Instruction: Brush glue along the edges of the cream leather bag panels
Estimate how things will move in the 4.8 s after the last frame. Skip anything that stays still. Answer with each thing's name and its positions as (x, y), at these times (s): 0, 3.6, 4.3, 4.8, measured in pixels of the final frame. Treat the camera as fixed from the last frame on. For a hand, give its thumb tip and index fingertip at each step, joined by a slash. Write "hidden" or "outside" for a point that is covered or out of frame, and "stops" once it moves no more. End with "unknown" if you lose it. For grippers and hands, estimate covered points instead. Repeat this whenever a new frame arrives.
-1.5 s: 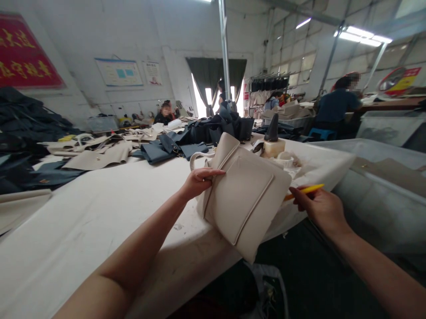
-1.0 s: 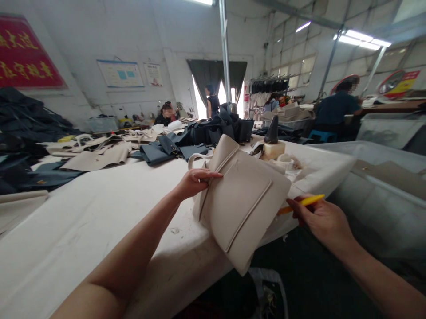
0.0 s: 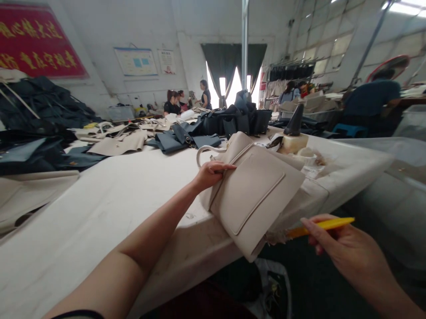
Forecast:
cream leather bag: (253, 193) (247, 182) (246, 197) (239, 200)
yellow-handled glue brush: (310, 229) (351, 263) (326, 261) (330, 254)
left hand: (218, 176)/(236, 168) (215, 172)/(229, 165) (206, 218)/(216, 182) (206, 217)/(211, 190)
right hand: (305, 217)/(306, 225) (346, 256)/(339, 255) (313, 261)/(311, 247) (322, 256)/(315, 245)

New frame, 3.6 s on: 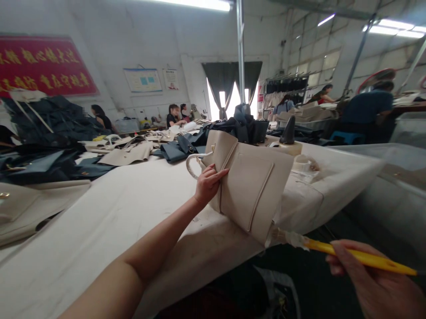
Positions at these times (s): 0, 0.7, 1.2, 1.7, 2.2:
cream leather bag: (246, 184) (245, 196) (239, 199) (237, 198) (234, 208)
yellow-handled glue brush: (336, 251) (313, 247) (316, 241) (312, 240) (315, 259)
left hand: (218, 176)/(230, 170) (211, 215)/(219, 184) (211, 215)/(215, 190) (210, 215)/(212, 190) (206, 219)/(207, 199)
right hand: (330, 243)/(328, 246) (301, 246)/(302, 238) (307, 241)/(305, 236) (302, 242)/(302, 235) (304, 252)/(305, 257)

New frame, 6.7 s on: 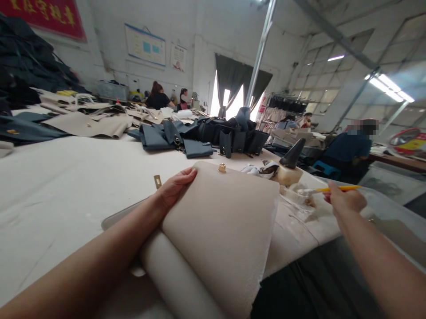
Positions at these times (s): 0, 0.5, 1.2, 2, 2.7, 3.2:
yellow-handled glue brush: (328, 190) (318, 201) (296, 227) (301, 258) (300, 263) (302, 266)
left hand: (200, 174)/(203, 173) (198, 173)/(201, 172) (199, 176)/(202, 176) (199, 177)/(201, 177) (199, 177)/(200, 177) (194, 182)/(197, 181)

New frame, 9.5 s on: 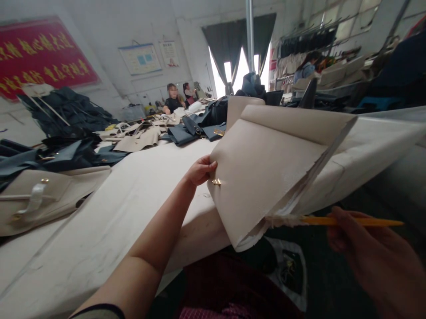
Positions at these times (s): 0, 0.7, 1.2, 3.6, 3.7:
cream leather bag: (270, 168) (273, 170) (265, 169) (249, 173) (250, 173)
yellow-handled glue brush: (329, 222) (344, 214) (304, 256) hidden (341, 230)
left hand: (218, 165)/(219, 162) (231, 161)/(231, 157) (225, 161)/(225, 158) (211, 164)/(215, 160) (212, 163)/(216, 159)
right hand: (320, 206)/(323, 221) (338, 205)/(342, 214) (298, 265)/(299, 254) unknown

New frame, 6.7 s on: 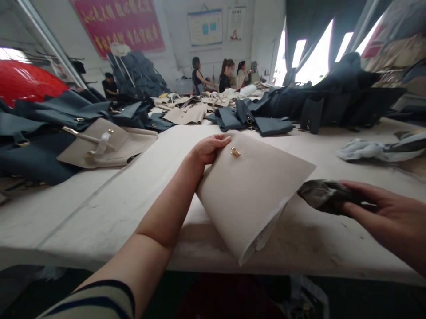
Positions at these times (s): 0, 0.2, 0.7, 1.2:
dark stained rag: (326, 196) (288, 198) (274, 230) (288, 232)
left hand: (232, 140)/(236, 138) (225, 152)/(229, 151) stops
right hand: (331, 198)/(326, 187) (290, 196)/(281, 188) (269, 233)/(259, 234) (301, 234)/(292, 213)

